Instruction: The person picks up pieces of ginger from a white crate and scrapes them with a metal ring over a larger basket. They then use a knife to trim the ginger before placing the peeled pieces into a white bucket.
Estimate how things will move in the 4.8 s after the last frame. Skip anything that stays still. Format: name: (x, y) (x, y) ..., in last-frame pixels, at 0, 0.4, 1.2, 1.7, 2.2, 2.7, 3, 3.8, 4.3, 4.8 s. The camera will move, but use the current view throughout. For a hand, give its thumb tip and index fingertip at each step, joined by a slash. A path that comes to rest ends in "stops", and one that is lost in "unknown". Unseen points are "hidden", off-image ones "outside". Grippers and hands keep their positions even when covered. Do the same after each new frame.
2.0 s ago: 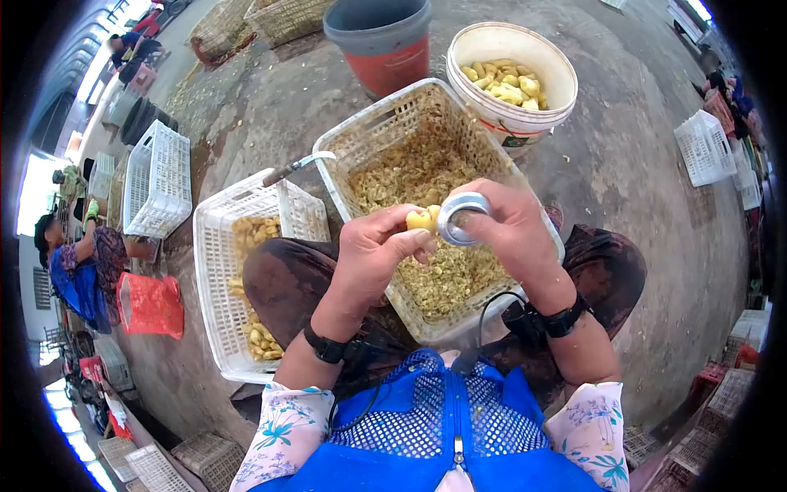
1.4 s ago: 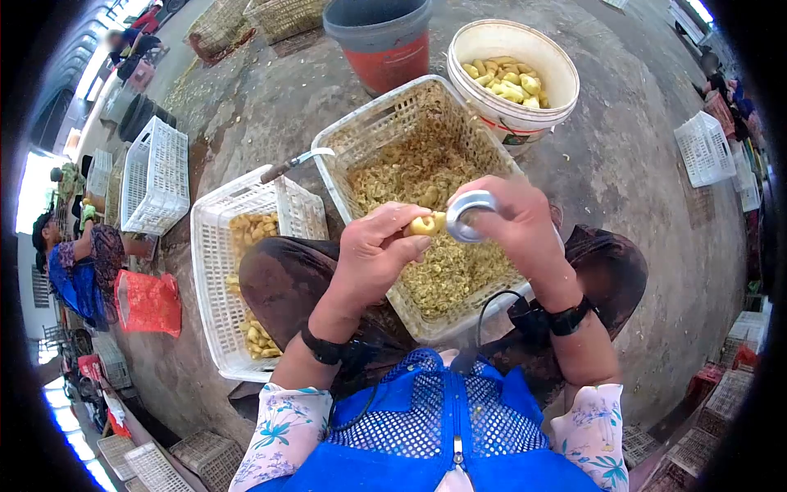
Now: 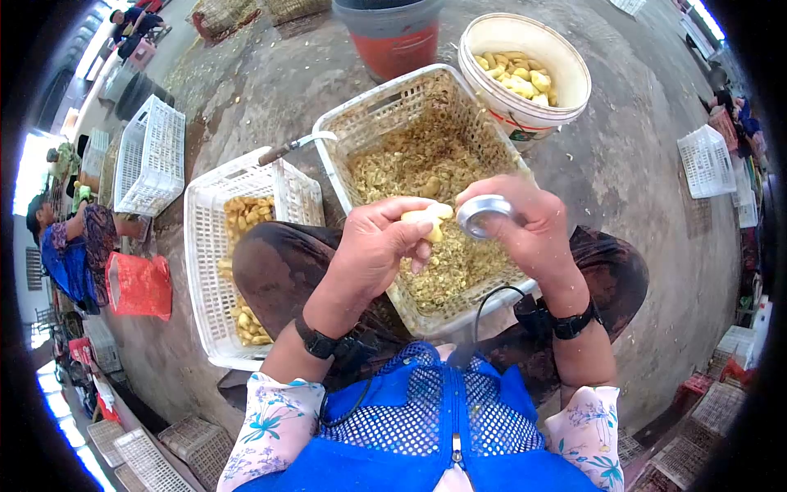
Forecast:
knobby yellow ginger piece: (428, 219) (428, 228) (428, 214) (436, 221) (425, 213) (424, 201) (430, 209) (414, 203) (354, 189) (327, 188)
round metal scraper ring: (484, 216) (466, 231) (483, 213) (485, 219) (488, 225) (476, 216) (471, 209) hidden hidden hidden
curved knife with wooden handle: (295, 144) (295, 144) (295, 144) (295, 144) (295, 144) (295, 144) (295, 144) (295, 144) (290, 145) (334, 132)
left hand: (427, 221)/(436, 207) (434, 238)/(441, 223) (407, 203)/(434, 194) (417, 216)/(441, 206) (417, 229)/(433, 200) (407, 193)/(431, 182) (439, 232)/(454, 219) (416, 224)/(431, 208) (350, 212)/(362, 181) (329, 213)/(341, 180)
right hand: (477, 220)/(470, 202) (466, 232)/(459, 220) (474, 214)/(471, 195) (472, 216)/(468, 206) (470, 222)/(466, 205) (467, 210)/(463, 193) (468, 202)/(465, 200) (429, 243)/(430, 229) (285, 161)/(284, 144) (324, 152)/(317, 141)

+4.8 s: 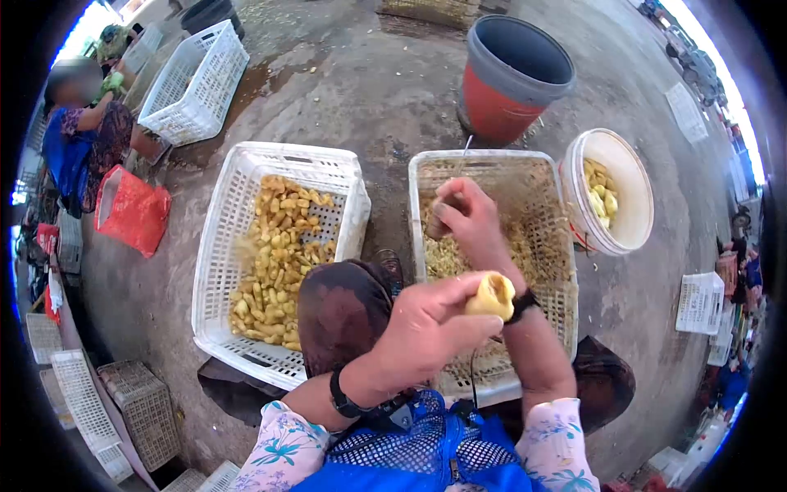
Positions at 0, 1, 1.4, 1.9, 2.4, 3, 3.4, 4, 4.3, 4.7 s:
knobby yellow ginger piece: (491, 298) (534, 299) (532, 301) (522, 304) (524, 312) (525, 313) (532, 309) (529, 318) (528, 336) (548, 337)
curved knife with wooden handle: (453, 191) (537, 360) (534, 362) (529, 355) (529, 355) (533, 359) (525, 364) (538, 355) (549, 360) (574, 334)
left hand: (492, 328)/(503, 294) (534, 321)/(538, 290) (532, 323)/(538, 290) (510, 320)/(528, 300) (516, 332)/(526, 323) (521, 328)/(526, 311) (526, 323)/(537, 303) (526, 331)/(531, 325) (522, 340)/(527, 339) (541, 346)/(543, 346)
right hand: (439, 210)/(434, 192) (538, 390)/(543, 363) (540, 390)/(538, 362) (537, 378)/(528, 356) (533, 379)/(532, 357) (539, 380)/(535, 361) (528, 389)/(517, 373) (543, 376)/(543, 359) (557, 379)/(562, 364) (576, 355)/(574, 346)

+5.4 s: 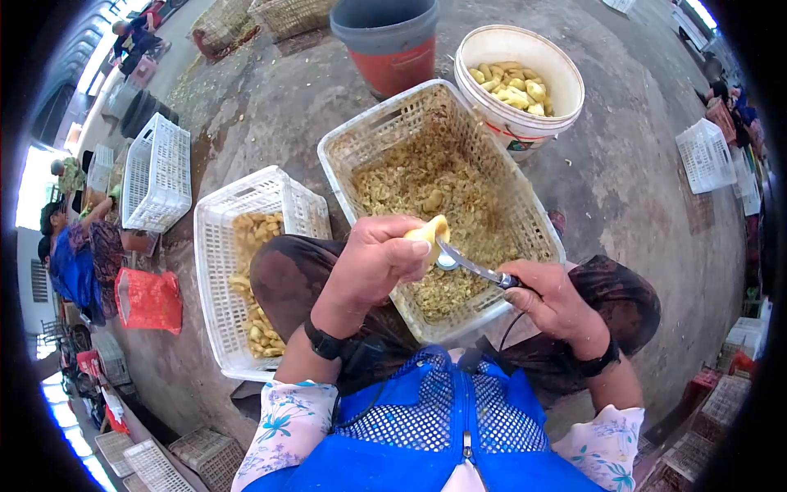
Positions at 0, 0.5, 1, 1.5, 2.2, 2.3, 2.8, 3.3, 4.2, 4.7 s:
knobby yellow ginger piece: (430, 234) (423, 221) (422, 225) (430, 251) (443, 247) (444, 238) (462, 252) (421, 224) stops
curved knife with wooden handle: (494, 277) (480, 258) (492, 271) (486, 282) (494, 244) (495, 239) (478, 225) (484, 296) (476, 301) (472, 298)
left hand: (423, 243)/(439, 235) (411, 223)/(427, 221) (402, 222)/(428, 229) (409, 235)/(431, 263) (430, 256)/(452, 250) (436, 252)/(456, 239) (458, 265)/(473, 232) (406, 243)/(421, 210) (401, 238)/(422, 200) (399, 236)/(419, 202)
right hand: (508, 296)/(502, 276) (489, 277)/(487, 261) (499, 295)/(492, 275) (495, 301)/(491, 285) (492, 272)/(484, 260) (478, 283)/(481, 259) (479, 263)/(484, 240) (485, 324)/(487, 297) (482, 327)/(481, 302) (476, 320)/(476, 300)

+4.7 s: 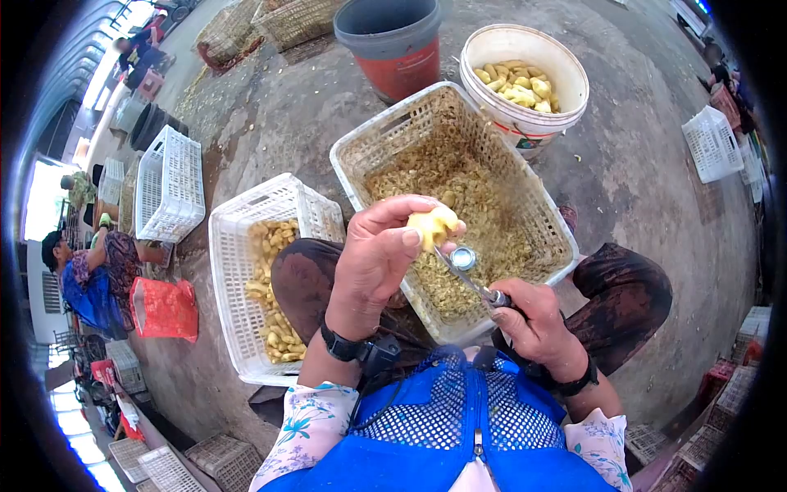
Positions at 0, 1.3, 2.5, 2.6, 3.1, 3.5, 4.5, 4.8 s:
knobby yellow ginger piece: (433, 226) (434, 239) (439, 232) (441, 233) (440, 229) (440, 239) (417, 215) (420, 212)
curved knife with wooden handle: (487, 294) (499, 281) (498, 275) (500, 272) (504, 258) (504, 260) (476, 251) (467, 247)
left hand: (415, 235)/(432, 202) (420, 241)/(444, 228) (431, 228)/(444, 225) (426, 224)/(448, 232) (423, 212)/(451, 220) (432, 214)/(448, 229) (402, 196)/(423, 212) (400, 192)/(431, 204)
right hand: (492, 316)/(492, 296) (506, 301)/(506, 282) (508, 294)/(507, 285) (509, 295)/(512, 283) (512, 280)/(525, 265) (514, 278)/(527, 263) (477, 263)/(491, 244) (458, 262)/(470, 244)

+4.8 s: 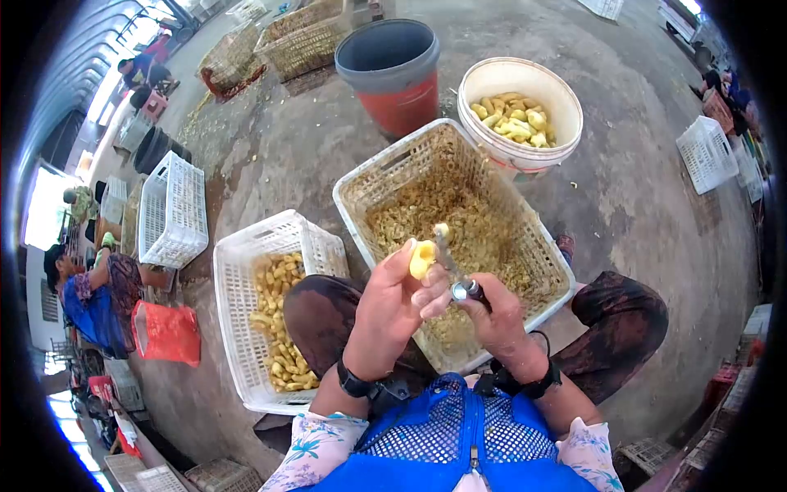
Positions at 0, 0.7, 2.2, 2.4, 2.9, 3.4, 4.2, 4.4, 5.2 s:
knobby yellow ginger piece: (422, 258) (516, 188) hidden hidden hidden hidden hidden hidden hidden
round metal scraper ring: (460, 292) (460, 292) (460, 292) (460, 292) hidden hidden (408, 271) (401, 267) (497, 238)
curved knife with wooden handle: (466, 283) (525, 271) (320, 216) stops
small elongated ginger piece: hidden hidden hidden hidden hidden hidden (265, 304) (243, 289) (457, 254)
left hand: (402, 239)/(432, 251) (503, 172)/(517, 185) (250, 335)/(254, 328) (271, 327)/(275, 323) (322, 331)/(321, 329) (343, 353)/(346, 350) (267, 310)/(271, 300) (245, 305)/(247, 284) (443, 256)/(460, 242)
right hand: (458, 300)/(469, 283) (520, 284)/(510, 283) (330, 219)/(328, 211) (325, 217)/(322, 206) (460, 283)/(459, 267) (474, 282)/(472, 269) (415, 267)/(407, 257) (411, 264)/(407, 262) (510, 256)/(504, 204)

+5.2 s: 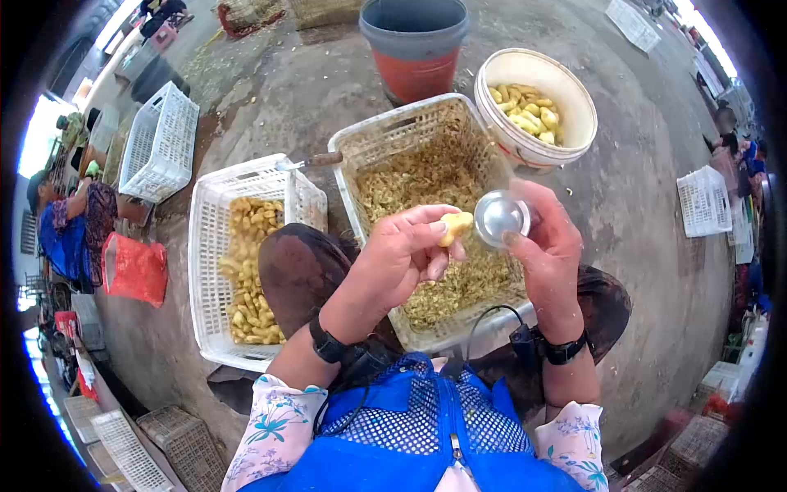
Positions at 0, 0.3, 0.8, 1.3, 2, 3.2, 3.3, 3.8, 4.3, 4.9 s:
round metal scraper ring: (500, 218) (479, 224) (467, 233) (472, 232) (472, 251) (482, 250) (495, 233) (477, 248) (484, 248) (476, 263)
small elongated ginger piece: (455, 226) (445, 231) (442, 240) (445, 232) (452, 246) (447, 256) (451, 263) (445, 249) (452, 244) (454, 255)
left hand: (441, 225)/(460, 215) (439, 225)/(456, 218) (438, 233)/(454, 222) (442, 247)/(452, 217) (441, 249)/(457, 237) (444, 269)/(453, 247) (443, 270)/(454, 250) (433, 238)/(458, 236) (450, 265)/(460, 237) (454, 276)/(461, 252)
right hand: (510, 239)/(514, 186) (484, 235)/(489, 202) (472, 243)/(475, 230) (482, 245)/(495, 227) (478, 246)/(485, 239) (482, 245)/(489, 239) (492, 226)/(500, 219) (475, 243)/(480, 236) (481, 243)/(480, 230) (476, 262)/(479, 250)

